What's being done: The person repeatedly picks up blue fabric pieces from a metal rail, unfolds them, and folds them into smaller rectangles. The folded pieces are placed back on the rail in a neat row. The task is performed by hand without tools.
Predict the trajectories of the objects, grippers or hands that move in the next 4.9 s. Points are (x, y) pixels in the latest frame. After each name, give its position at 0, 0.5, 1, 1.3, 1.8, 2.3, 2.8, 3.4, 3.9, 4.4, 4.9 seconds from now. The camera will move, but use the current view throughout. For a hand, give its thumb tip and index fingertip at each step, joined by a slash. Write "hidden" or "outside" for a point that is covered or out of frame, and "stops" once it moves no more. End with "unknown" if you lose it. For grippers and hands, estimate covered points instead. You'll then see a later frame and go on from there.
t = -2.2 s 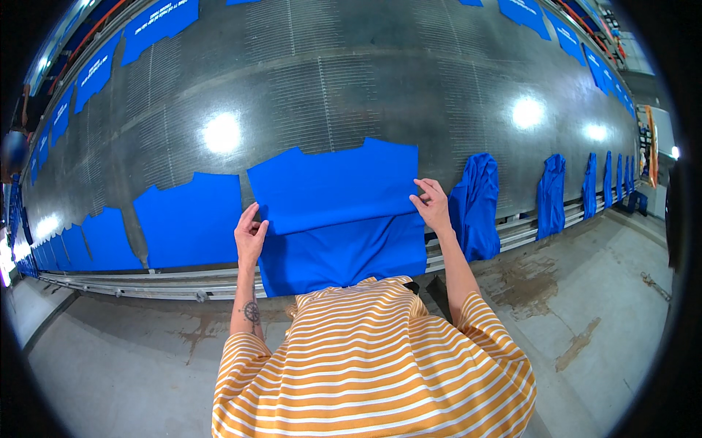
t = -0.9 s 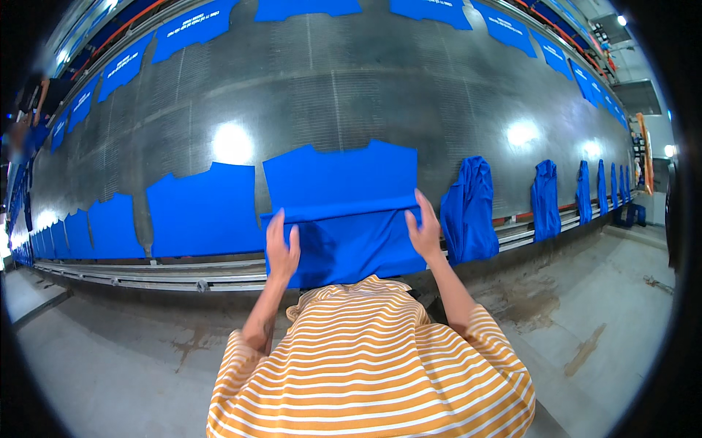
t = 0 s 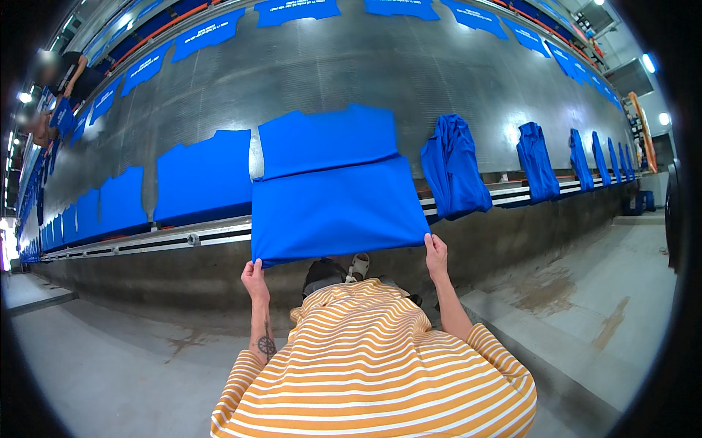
blue fabric shirt panel: (333, 184) (335, 197) (332, 169) (331, 168) (333, 143) stops
blue fabric shirt panel: (454, 168) (454, 168) (454, 168) (454, 168) (454, 168) (448, 166) (468, 189) (481, 190) (471, 147) (456, 147) (469, 141)
left hand: (257, 258)/(260, 264) (249, 265)/(253, 270) (269, 209)/(264, 205) (283, 209)/(274, 216) (305, 213)/(299, 209) (419, 177)/(412, 184) (406, 213)/(408, 210) (426, 198)/(427, 200) (394, 117)/(399, 119) (388, 132)/(391, 134) (404, 142)/(390, 125)
right hand: (426, 233)/(427, 247) (427, 241)/(425, 246) (405, 188)/(411, 187) (379, 195)/(392, 202) (405, 200)/(405, 191) (470, 171)/(473, 173) (508, 189)/(494, 190) (522, 177)/(518, 181) (508, 112)/(503, 114) (494, 124)/(489, 126) (508, 126)/(506, 118)

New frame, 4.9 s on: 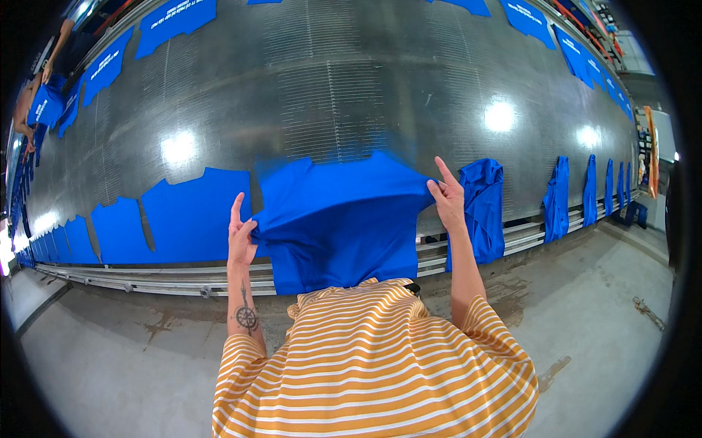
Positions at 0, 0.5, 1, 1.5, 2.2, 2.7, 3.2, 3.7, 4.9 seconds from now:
left hand: (255, 224)/(245, 197) (243, 190)/(231, 174) (270, 204)/(258, 186) (272, 216)/(260, 195) (272, 223)/(261, 201) stops
right hand: (429, 180)/(432, 163) (422, 158)/(425, 141) (413, 177)/(416, 157) (418, 185)/(423, 163) (417, 193)/(421, 171) stops

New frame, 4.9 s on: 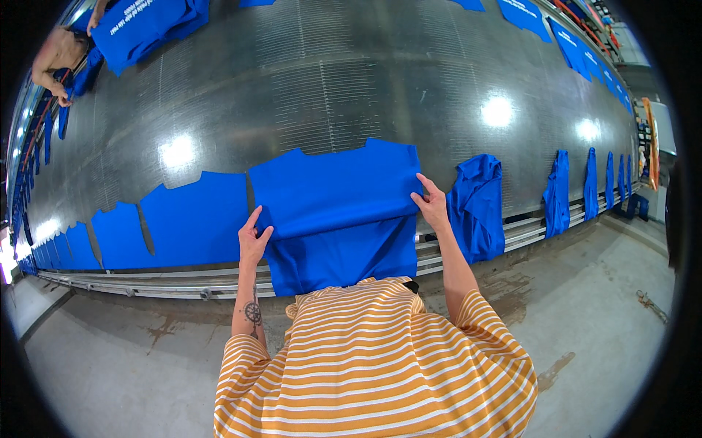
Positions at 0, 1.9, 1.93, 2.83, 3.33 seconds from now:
left hand: (272, 229)/(261, 207) (270, 233)/(261, 209) (271, 233)/(261, 209) (290, 208)/(281, 194) (329, 183)/(319, 158)
right hand: (413, 194)/(418, 173) (414, 202)/(420, 181) (414, 202)/(420, 181) (390, 190)/(395, 175) (347, 181)/(349, 153)

